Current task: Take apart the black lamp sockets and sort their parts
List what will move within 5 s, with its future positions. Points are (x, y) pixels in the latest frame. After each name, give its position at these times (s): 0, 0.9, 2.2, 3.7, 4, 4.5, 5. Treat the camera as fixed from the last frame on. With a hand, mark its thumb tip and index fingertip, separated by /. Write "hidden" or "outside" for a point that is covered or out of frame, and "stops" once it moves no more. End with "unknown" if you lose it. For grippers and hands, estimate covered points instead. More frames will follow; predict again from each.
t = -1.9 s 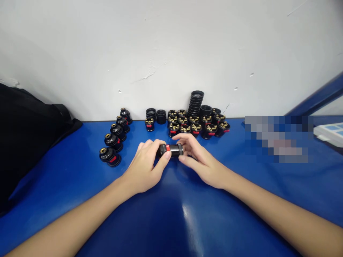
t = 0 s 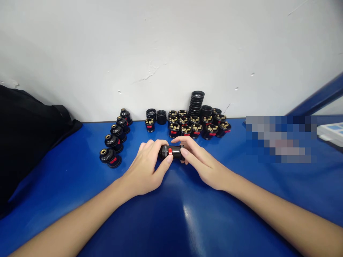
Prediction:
right hand: (180, 148)/(172, 144) (179, 151)/(172, 143) (177, 156)/(171, 142) (179, 148)/(172, 143) (178, 151)/(172, 143) (179, 148)/(171, 145) (177, 154)/(170, 143)

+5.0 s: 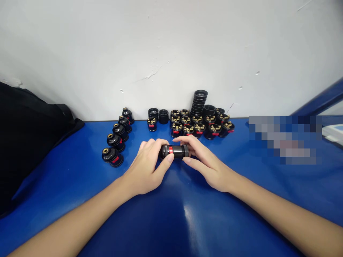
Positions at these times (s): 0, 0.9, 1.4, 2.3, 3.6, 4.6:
black threaded socket ring: (186, 151) (185, 150) (189, 136) (166, 112) (163, 110) (163, 110)
right hand: (181, 154)/(173, 143) (182, 150)/(173, 145) (187, 143)/(186, 121) (165, 114)/(163, 116) (171, 139)/(177, 160) (174, 149)/(171, 149)

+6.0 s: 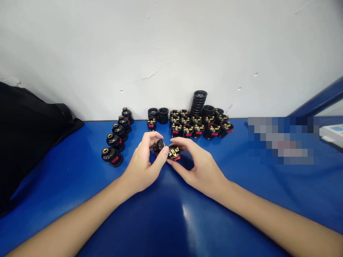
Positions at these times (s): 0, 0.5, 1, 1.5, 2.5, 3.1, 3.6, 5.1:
black lamp socket body with red switch: (174, 153) (174, 153) (172, 150) (170, 146) (159, 134) (162, 124) stops
black domed socket cap: (159, 146) (156, 140) (154, 135) (145, 136) (137, 132) (139, 134) (143, 128) (154, 109)
left hand: (166, 147)/(163, 140) (160, 142)/(152, 138) (158, 137)/(151, 142) (150, 137)/(147, 142) (138, 134)/(140, 135) (139, 136)/(141, 137) (140, 128)/(143, 130) (153, 110)/(155, 112)
right hand: (171, 159)/(169, 143) (171, 161)/(169, 147) (179, 159)/(167, 156) (179, 161)/(163, 151) (165, 155)/(158, 143) (158, 142)/(159, 131) (180, 174)/(175, 156) (182, 176)/(173, 158)

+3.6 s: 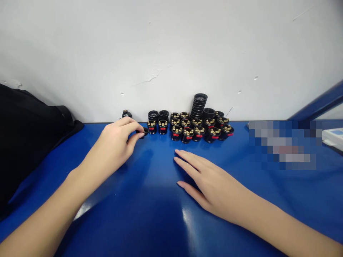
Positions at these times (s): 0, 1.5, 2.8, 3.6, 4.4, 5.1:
black domed socket cap: (144, 132) (154, 112) stops
black lamp socket with red switch and cap: (111, 160) (111, 160) (122, 160) (174, 159) (177, 163) (177, 165)
black threaded socket ring: (117, 166) (117, 166) (127, 167) (180, 166) (188, 163) (188, 166)
left hand: (141, 131)/(144, 134) (153, 113)/(155, 115) (119, 158)/(125, 156) (173, 161)/(174, 155) (178, 171)/(179, 161) (179, 173)/(180, 162)
right hand: (181, 179)/(175, 160) (183, 181)/(173, 162) (183, 182)/(173, 162) (183, 177)/(177, 156) (185, 171)/(179, 159) (187, 164)/(181, 152)

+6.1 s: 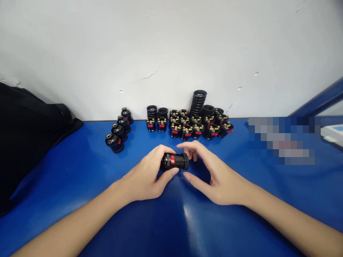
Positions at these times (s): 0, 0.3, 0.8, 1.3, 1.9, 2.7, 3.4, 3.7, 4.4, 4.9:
black lamp socket with red switch and cap: (173, 161) (174, 160) (172, 159) (172, 159) (172, 159) (173, 159) (172, 157) (171, 157) (167, 154) (171, 157)
black threaded socket ring: (186, 161) (187, 161) (185, 160) (185, 160) (185, 159) (186, 159) (186, 158) (185, 160) (189, 151) (185, 135)
left hand: (176, 169)/(177, 158) (176, 170)/(177, 158) (175, 168)/(176, 156) (175, 168)/(174, 156) (175, 167)/(174, 155) (176, 167)/(178, 156) (175, 164)/(173, 155) (173, 159)/(171, 159) (168, 154)/(166, 154) (171, 165)/(173, 154)
right hand: (185, 170)/(178, 149) (186, 171)/(179, 147) (185, 170)/(179, 147) (184, 169)/(178, 152) (182, 172)/(179, 149) (183, 159)/(176, 153) (184, 164)/(181, 152) (186, 168)/(182, 160) (187, 161)/(185, 147) (191, 145)/(187, 142)

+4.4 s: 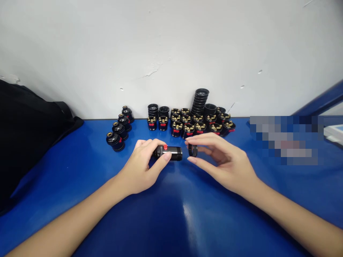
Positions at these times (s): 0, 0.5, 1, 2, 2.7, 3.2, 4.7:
black threaded socket ring: (192, 150) (188, 133) (164, 108) stops
left hand: (170, 153)/(168, 153) (173, 164)/(175, 153) (173, 164)/(174, 153) (172, 163)/(173, 152) (171, 157)/(166, 149) (172, 159)/(166, 153) (165, 147)/(162, 147)
right hand: (190, 160)/(187, 146) (193, 144)/(189, 141) (166, 111)/(162, 113) (165, 110)/(162, 108) (173, 147)/(173, 159) (175, 154)/(171, 157) (178, 161)/(175, 151)

